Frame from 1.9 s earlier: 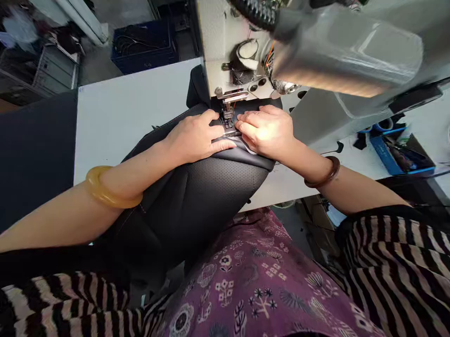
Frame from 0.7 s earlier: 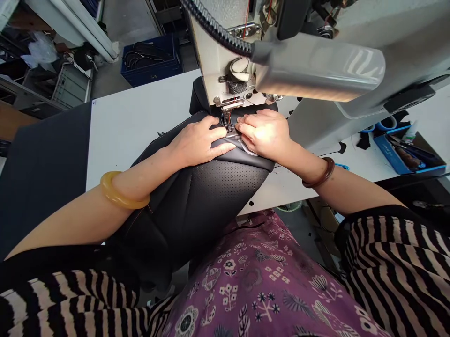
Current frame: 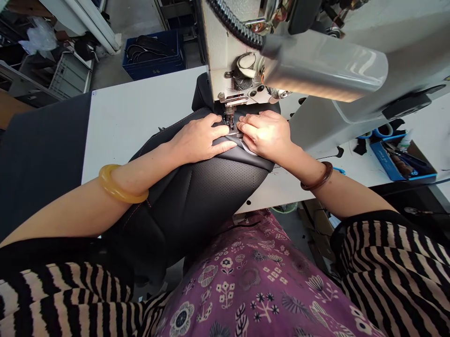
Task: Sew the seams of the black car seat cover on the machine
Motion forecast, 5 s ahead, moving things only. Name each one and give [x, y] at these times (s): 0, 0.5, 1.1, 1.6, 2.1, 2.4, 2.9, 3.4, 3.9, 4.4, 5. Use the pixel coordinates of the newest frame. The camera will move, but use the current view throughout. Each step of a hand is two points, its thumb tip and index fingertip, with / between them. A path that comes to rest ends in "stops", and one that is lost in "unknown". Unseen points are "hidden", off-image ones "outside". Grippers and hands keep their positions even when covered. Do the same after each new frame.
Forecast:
black car seat cover: [193, 192] [193, 193] [181, 187] [166, 91] [185, 106] [184, 107] [184, 119] [202, 143] [209, 150] [226, 147] [227, 146]
left hand: [229, 144]/[226, 134] [229, 145]/[227, 135] [197, 241]/[235, 230] [161, 104]/[163, 61] [220, 186]/[210, 182] [215, 183]/[213, 190] [199, 186]/[197, 178] [177, 150]/[188, 142] [193, 121]/[183, 128] [225, 126]/[220, 132] [227, 165]/[231, 150]
right hand: [242, 130]/[236, 131] [243, 130]/[233, 131] [248, 128]/[243, 123] [257, 139]/[255, 143] [236, 140]/[235, 151] [224, 144]/[239, 148] [227, 133]/[244, 141] [211, 159]/[217, 156] [214, 149]/[227, 146] [247, 148]/[254, 140] [234, 148]/[239, 147]

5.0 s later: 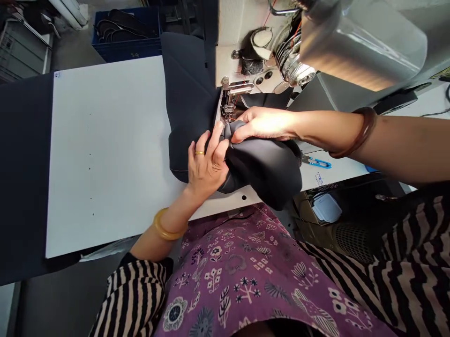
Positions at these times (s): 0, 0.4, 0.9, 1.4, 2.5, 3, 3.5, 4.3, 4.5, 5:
left hand: [224, 161]/[228, 144] [206, 141]/[224, 129] [213, 140]/[227, 126] [207, 139]/[225, 124] [207, 139]/[224, 125] [208, 140]/[224, 127] stops
right hand: [232, 142]/[238, 141] [225, 139]/[228, 137] [245, 125]/[242, 117] [241, 118]/[241, 105] [240, 113]/[236, 104] unknown

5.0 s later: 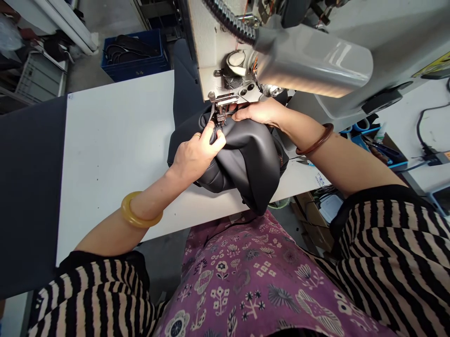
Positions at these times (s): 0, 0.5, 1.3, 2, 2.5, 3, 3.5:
black car seat cover: [225, 148] [227, 147] [222, 146] [210, 142] [215, 144] [218, 145] [215, 156]
blue thread snips: [304, 162] [304, 162] [299, 137] [260, 120] [303, 161] [315, 170] [315, 170]
left hand: [205, 147]/[221, 135] [236, 134]/[236, 130] [241, 141]/[244, 132] [242, 141]/[247, 137] [254, 128]/[262, 122] [233, 191]/[234, 175] [222, 219]/[216, 224]
right hand: [232, 118]/[232, 111] [245, 160]/[231, 149] [297, 132]/[308, 142] [251, 128]/[269, 120] [299, 161]/[305, 160] [255, 150]/[274, 157] unknown

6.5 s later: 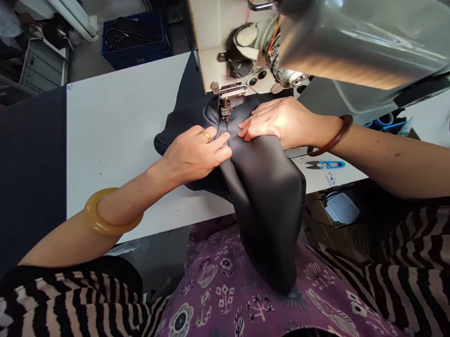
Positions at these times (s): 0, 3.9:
black car seat cover: [239, 164] [228, 144]
left hand: [215, 149]/[217, 153] [208, 145]/[224, 137]
right hand: [248, 143]/[247, 143] [249, 124]/[246, 129]

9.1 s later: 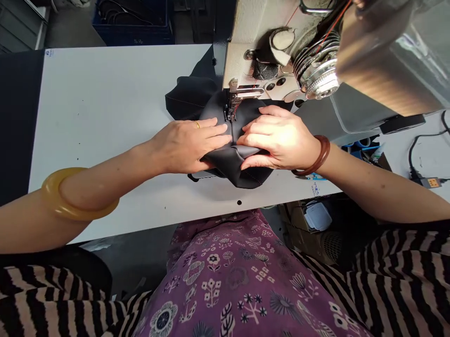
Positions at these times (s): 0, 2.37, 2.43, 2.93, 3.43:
black car seat cover: [226, 131] [221, 123] [221, 124] [222, 125] [229, 124]
left hand: [221, 156]/[227, 143] [224, 153]/[221, 140] [224, 152]/[222, 138] [232, 144]/[225, 134] [222, 148]/[225, 142]
right hand: [240, 168]/[241, 145] [233, 152]/[239, 150] [233, 151]/[240, 149] [243, 142]/[246, 136] [233, 145]/[237, 138]

